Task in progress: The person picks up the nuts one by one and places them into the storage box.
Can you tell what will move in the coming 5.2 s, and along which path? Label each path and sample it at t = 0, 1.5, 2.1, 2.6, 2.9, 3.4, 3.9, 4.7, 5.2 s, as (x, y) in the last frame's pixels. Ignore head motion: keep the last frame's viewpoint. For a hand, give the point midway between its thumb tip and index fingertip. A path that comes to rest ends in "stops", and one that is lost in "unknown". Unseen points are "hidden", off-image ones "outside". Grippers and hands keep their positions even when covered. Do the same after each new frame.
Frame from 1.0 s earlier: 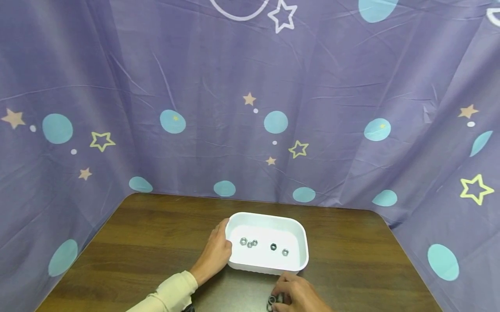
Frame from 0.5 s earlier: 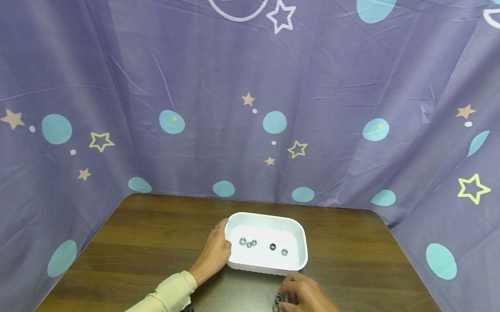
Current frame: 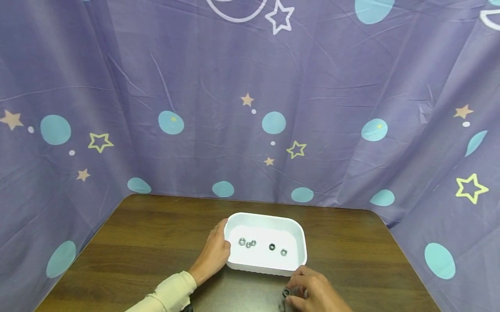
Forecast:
black hex nut: (287, 293) (293, 265) (289, 255) (286, 251) (284, 248) (281, 247) (278, 246) (273, 245) (270, 243)
right hand: (280, 296) (287, 269) (284, 258) (281, 254) (279, 251) (275, 250) (274, 249) (269, 248) (265, 246)

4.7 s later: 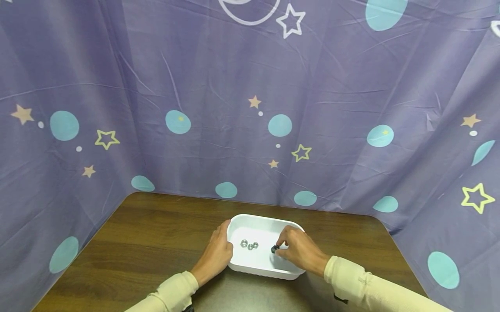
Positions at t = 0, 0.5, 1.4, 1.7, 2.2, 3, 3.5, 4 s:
black hex nut: (276, 248) (273, 246) (269, 243) (268, 241) (266, 239) (263, 239) (261, 239) hidden
right hand: (272, 251) (268, 248) (264, 245) (264, 244) (262, 242) (259, 242) (257, 242) unknown

